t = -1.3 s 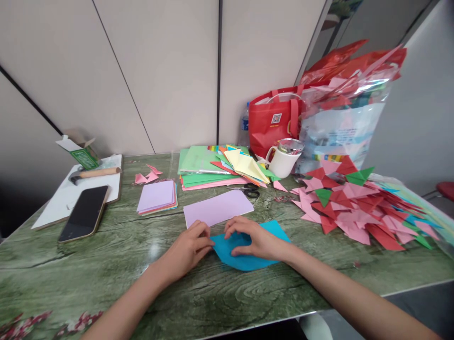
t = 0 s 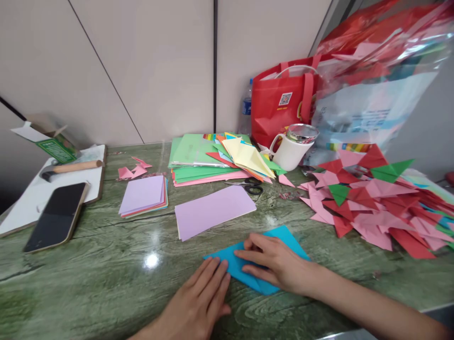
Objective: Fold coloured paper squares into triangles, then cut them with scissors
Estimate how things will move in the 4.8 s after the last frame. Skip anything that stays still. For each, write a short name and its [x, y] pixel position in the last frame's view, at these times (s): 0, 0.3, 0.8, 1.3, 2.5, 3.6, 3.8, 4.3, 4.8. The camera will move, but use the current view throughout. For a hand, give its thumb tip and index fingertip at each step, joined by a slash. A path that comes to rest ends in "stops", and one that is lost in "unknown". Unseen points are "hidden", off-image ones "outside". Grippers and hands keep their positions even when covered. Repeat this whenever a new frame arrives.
blue paper sheet: [257, 261] [260, 265] [260, 269] [259, 270] [259, 270] [260, 269] [261, 269] [264, 270] [262, 274]
left hand: [227, 308]/[235, 278] [237, 323]/[235, 284] [241, 331]/[235, 290] [241, 328]/[236, 289] [239, 329]/[236, 289] [238, 330]/[236, 291] [233, 325]/[236, 291] [231, 320]/[220, 265] outside/[226, 270]
right hand: [245, 269]/[235, 258] [246, 269]/[236, 264] [248, 269]/[236, 266] [247, 268]/[236, 265] [248, 267]/[238, 264] [249, 266]/[237, 264] [249, 267]/[238, 264] [247, 268]/[239, 268] [244, 271]/[238, 269]

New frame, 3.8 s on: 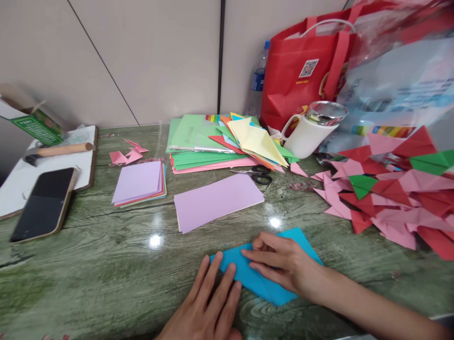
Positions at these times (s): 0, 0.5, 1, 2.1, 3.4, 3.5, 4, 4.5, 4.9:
blue paper sheet: [267, 266] [272, 268] [268, 270] [274, 268] [236, 271] [237, 278] [237, 279] [235, 280] [234, 277]
left hand: [236, 321]/[240, 288] [234, 316]/[224, 263] outside/[229, 264] outside/[254, 289] [230, 297]/[232, 298] [232, 277]/[238, 277] [243, 267]/[248, 259] [244, 269]/[251, 257] [245, 269]/[252, 257]
right hand: [255, 264]/[242, 260] [253, 265]/[243, 264] [249, 268]/[242, 264] [262, 304]/[267, 306] [267, 252]/[258, 251] [262, 268]/[253, 261] [278, 285]/[259, 280] [283, 299]/[262, 291] [286, 295]/[269, 289]

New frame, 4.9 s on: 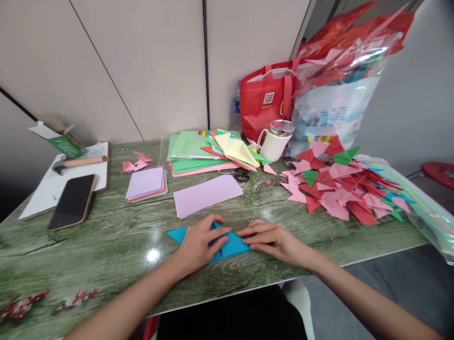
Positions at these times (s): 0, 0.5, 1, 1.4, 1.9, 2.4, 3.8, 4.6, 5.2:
left hand: [226, 238]/[232, 231] [225, 238]/[232, 234] [226, 240]/[236, 238] [228, 249]/[236, 242] [227, 251]/[236, 245] [228, 251]/[237, 245] [226, 252]/[235, 244] stops

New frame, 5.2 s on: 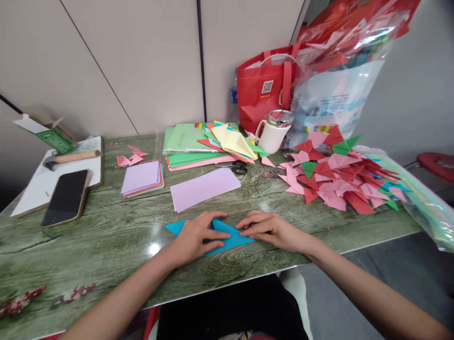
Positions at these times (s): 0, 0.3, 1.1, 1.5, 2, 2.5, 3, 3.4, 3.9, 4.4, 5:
blue paper sheet: [215, 236] [215, 236] [210, 233] [208, 234] [207, 233] [209, 233] [211, 232] [207, 230] [228, 136] [220, 143] [220, 143]
left hand: [224, 246]/[231, 240] [224, 245]/[232, 240] [222, 247]/[231, 242] [221, 244]/[229, 241] [218, 244]/[226, 240] [213, 246]/[227, 237] [213, 250]/[227, 228] [182, 205]/[184, 194] [184, 214]/[184, 201] [184, 211]/[187, 209] [169, 199]/[177, 189]
right hand: [250, 237]/[238, 238] [249, 239]/[238, 238] [250, 248]/[237, 243] [244, 246]/[227, 240] [248, 246]/[231, 245] [263, 254]/[248, 246] [239, 238]/[235, 226] [235, 225]/[236, 224] [243, 141]/[246, 131] [211, 206]/[203, 194] [205, 207]/[202, 204]

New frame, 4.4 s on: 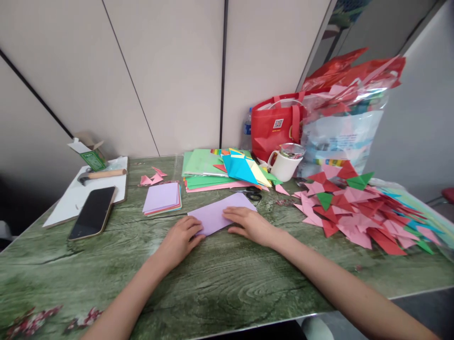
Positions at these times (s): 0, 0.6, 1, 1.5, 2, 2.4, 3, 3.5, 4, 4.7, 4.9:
lilac paper sheet: [221, 213] [222, 219] [238, 249] [240, 257] [249, 253] [247, 259] [247, 261] [249, 269] stops
left hand: [204, 232]/[206, 231] [190, 219]/[197, 210] [191, 222]/[200, 216] [207, 294]/[227, 260] [220, 261]/[223, 255] [212, 252]/[216, 246] [218, 282]/[228, 267] [223, 294]/[230, 271] [217, 292]/[225, 274] stops
right hand: [229, 229]/[222, 216] [223, 231]/[220, 226] [242, 266]/[236, 257] [246, 274]/[238, 260] [225, 272]/[224, 255] [231, 257]/[229, 253] [235, 257]/[227, 251] [238, 260]/[229, 260] [238, 264]/[233, 267] [238, 266]/[229, 261] [238, 265]/[229, 261]

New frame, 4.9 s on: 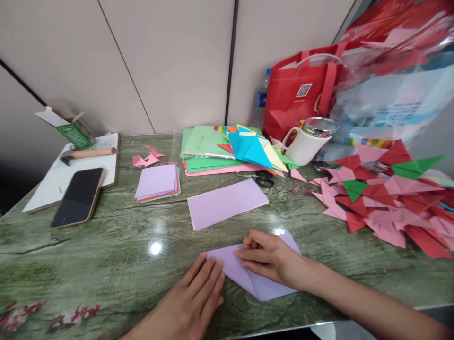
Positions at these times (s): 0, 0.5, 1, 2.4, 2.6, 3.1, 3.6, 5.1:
lilac paper sheet: [257, 266] [257, 266] [257, 266] [261, 267] [260, 267] [258, 265] [256, 260] [240, 261]
left hand: [221, 299]/[228, 277] [220, 299]/[229, 277] [218, 299]/[228, 278] [230, 319]/[223, 263] outside/[230, 271] outside/[253, 296] outside/[236, 282] [245, 260]/[249, 248]
right hand: [245, 265]/[234, 258] [245, 262]/[235, 259] [244, 261]/[235, 260] [244, 260]/[237, 260] [243, 261]/[235, 260] [242, 294]/[234, 258] [277, 253]/[271, 232] [277, 274]/[262, 261]

